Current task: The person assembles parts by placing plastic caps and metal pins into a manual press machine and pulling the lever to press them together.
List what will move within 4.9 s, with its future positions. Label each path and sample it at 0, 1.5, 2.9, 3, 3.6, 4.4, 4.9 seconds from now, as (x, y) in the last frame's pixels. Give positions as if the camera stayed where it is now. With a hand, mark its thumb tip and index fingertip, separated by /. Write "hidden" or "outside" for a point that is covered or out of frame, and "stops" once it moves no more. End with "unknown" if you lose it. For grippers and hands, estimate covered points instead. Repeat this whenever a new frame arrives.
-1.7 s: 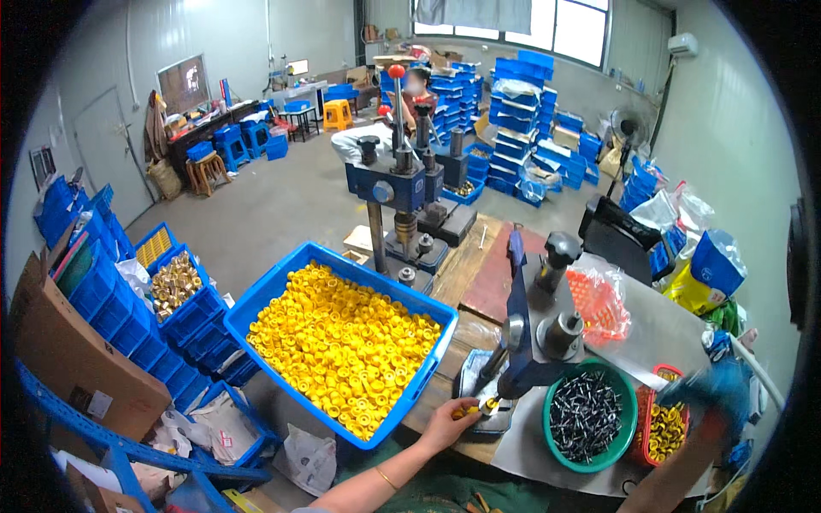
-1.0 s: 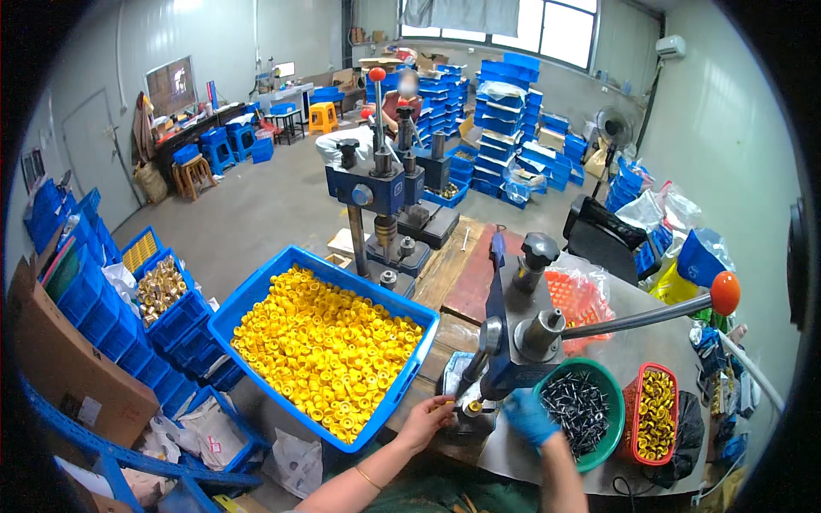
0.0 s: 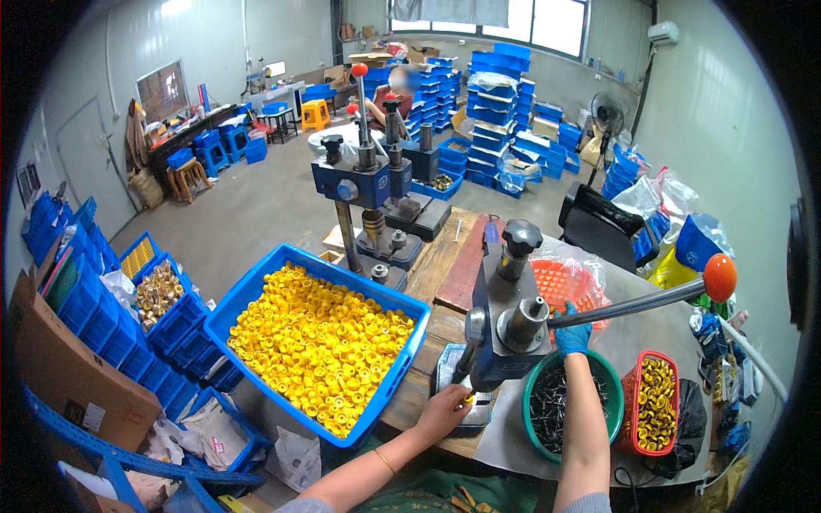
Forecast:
press lever with red knob: (645, 303) (645, 303) (645, 303) (670, 295) (619, 385) (645, 307) (645, 307)
yellow plastic cap: (468, 400) (469, 396) hidden hidden hidden hidden (506, 395)
yellow plastic cap: hidden (445, 401) (444, 412) (457, 411) (458, 411) hidden hidden
metal pin: hidden (520, 390) (467, 400) stops
left hand: (473, 404)/(466, 400) (445, 411)/(442, 398) (448, 418)/(444, 401) (459, 418)/(457, 396) (462, 414)/(462, 409) (451, 401)/(452, 394) (471, 410)/(473, 402)
right hand: (556, 317)/(569, 304) (531, 394)/(533, 389) (716, 288)/(712, 252) (728, 288)/(746, 242) (601, 440)/(615, 369) (468, 406)/(476, 401) (506, 398)/(511, 389)

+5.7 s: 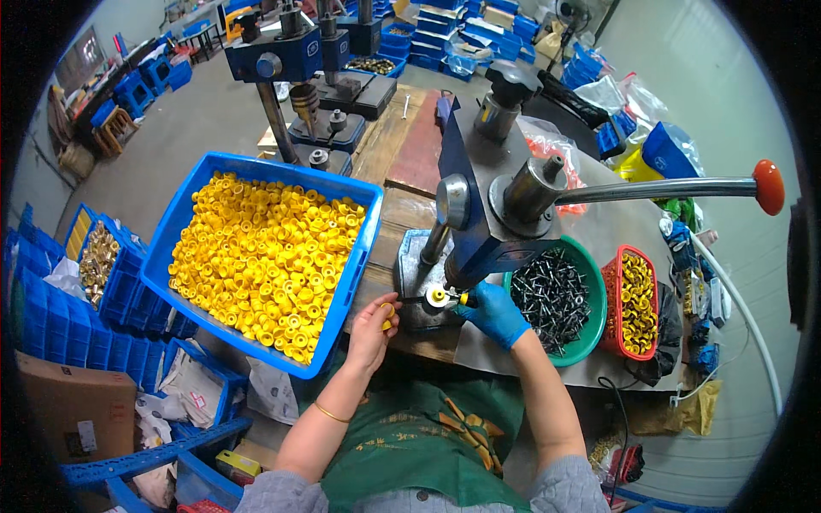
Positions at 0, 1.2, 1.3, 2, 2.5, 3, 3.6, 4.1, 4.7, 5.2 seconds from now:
yellow plastic cap: (463, 299) (437, 290) (437, 290) (437, 290) (509, 179) hidden hidden hidden hidden hidden
metal pin: (454, 299) (435, 296) (435, 296) (435, 296) hidden hidden hidden hidden hidden hidden
yellow plastic cap: (387, 309) (397, 308) (398, 308) (424, 301) (441, 296) (439, 296) (439, 296) (439, 296) (439, 296) hidden
yellow plastic cap: (386, 324) hidden hidden hidden hidden (386, 305) (393, 317) (379, 316) (343, 314) (362, 330)
left hand: (388, 307)/(395, 295) (402, 308)/(407, 296) (406, 307)/(412, 295) (416, 294)/(419, 286) (434, 302)/(435, 293) (383, 289)/(390, 277) (391, 307)/(397, 293) (400, 312)/(404, 306) (315, 314)/(349, 300) unknown
right hand: (457, 311)/(471, 292) (711, 224)/(703, 174) (760, 225)/(741, 154) (498, 273)/(498, 263) (509, 181)/(517, 176) (530, 266)/(528, 256) (518, 259)/(523, 259) (539, 261)/(540, 260) (460, 293)/(464, 286) (490, 276)/(494, 272)

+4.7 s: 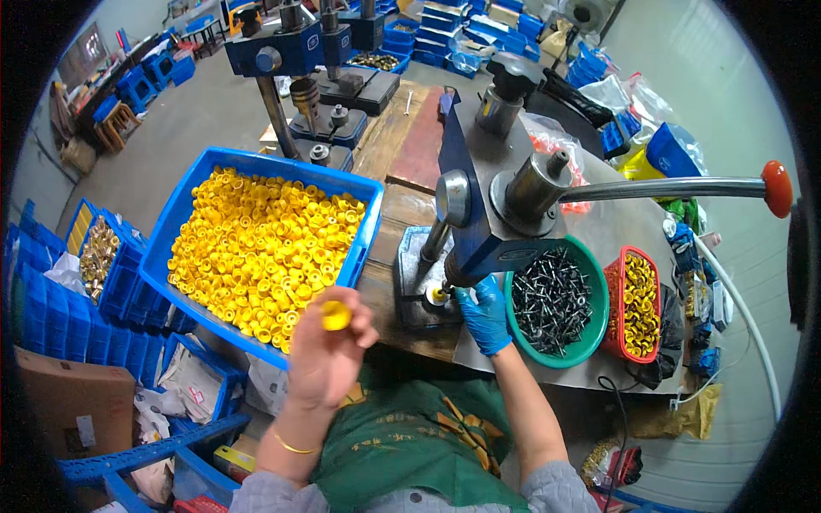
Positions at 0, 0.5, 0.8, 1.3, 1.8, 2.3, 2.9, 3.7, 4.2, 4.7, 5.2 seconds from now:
press lever with red knob: (676, 189) (676, 189) (674, 175) (589, 299) (669, 179) (669, 179) (669, 179) (593, 300) (668, 186) stops
yellow plastic cap: (439, 296) hidden hidden hidden hidden (455, 291) (441, 292) (441, 292) (441, 292) (438, 291) hidden
yellow plastic cap: (335, 314) (353, 331) (366, 342) (389, 361) (411, 288) (437, 293) hidden hidden hidden hidden hidden
right hand: (459, 290)/(463, 284) (489, 274)/(494, 270) (788, 226)/(763, 145) (603, 379)/(626, 287) (438, 302)/(441, 291) (449, 301)/(463, 284) (486, 274)/(484, 255) (632, 404)/(639, 307) (562, 250)/(562, 215) (440, 304)/(442, 295) (483, 246)/(487, 232)

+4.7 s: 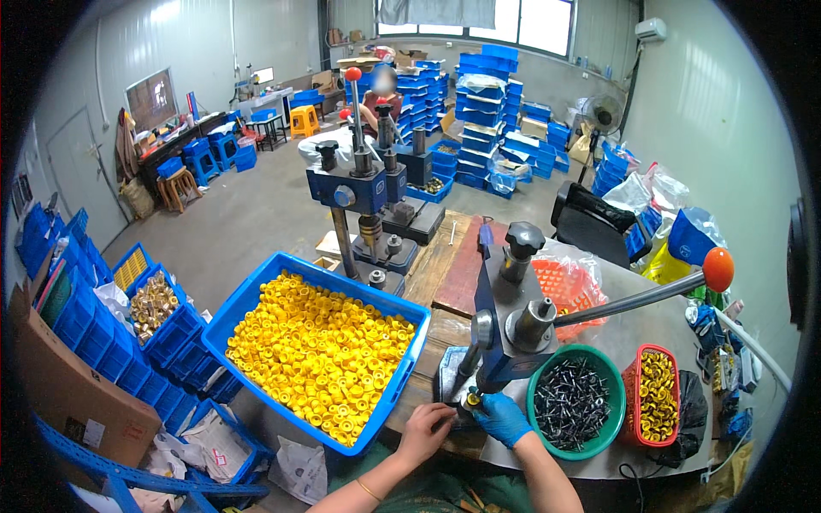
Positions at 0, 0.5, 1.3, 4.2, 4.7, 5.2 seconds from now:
left hand: (451, 422)/(452, 412) (449, 422)/(450, 414) (451, 430)/(453, 422) (316, 363)/(316, 361) (320, 357)/(321, 357) (315, 362)/(316, 365)
right hand: (474, 412)/(476, 404) (513, 363)/(517, 351) (542, 313)/(545, 315) unknown

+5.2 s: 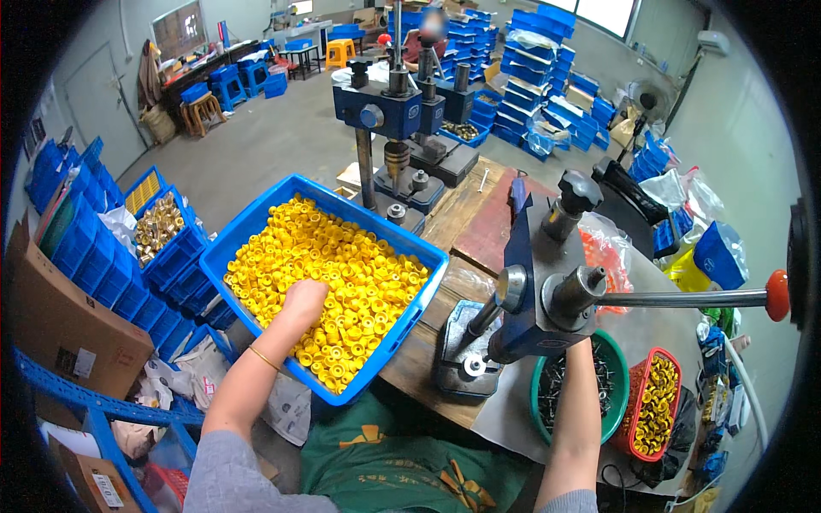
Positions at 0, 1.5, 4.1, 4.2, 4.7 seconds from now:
press lever with red knob: (695, 299) (695, 299) (576, 416) (647, 380) (700, 286)
yellow plastic cap: hidden hidden hidden (459, 374) (442, 360)
left hand: (315, 295)/(316, 298) (441, 369)/(440, 355) (451, 376)/(455, 371) (463, 375)/(468, 370) (447, 366)/(447, 354)

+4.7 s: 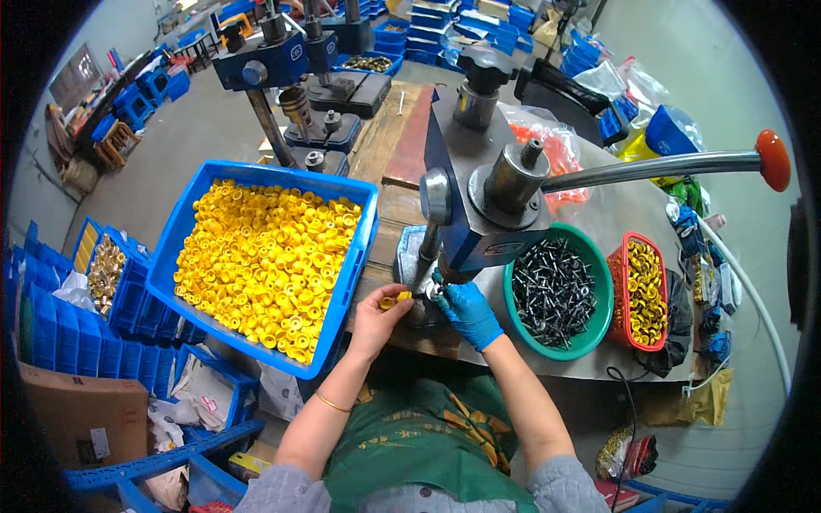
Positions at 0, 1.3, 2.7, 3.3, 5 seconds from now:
yellow plastic cap: (386, 303) (412, 301) (437, 294) (436, 291) hidden
yellow plastic cap: hidden (395, 307) hidden hidden (411, 291)
left hand: (410, 302)/(407, 288) (418, 309)/(410, 293) (437, 300)/(436, 292) (404, 296)/(409, 281) (412, 298)/(408, 284)
right hand: (438, 300)/(446, 292) (625, 173)/(634, 148) (525, 182)/(531, 169) (515, 279)/(516, 277) (477, 270)/(474, 255)

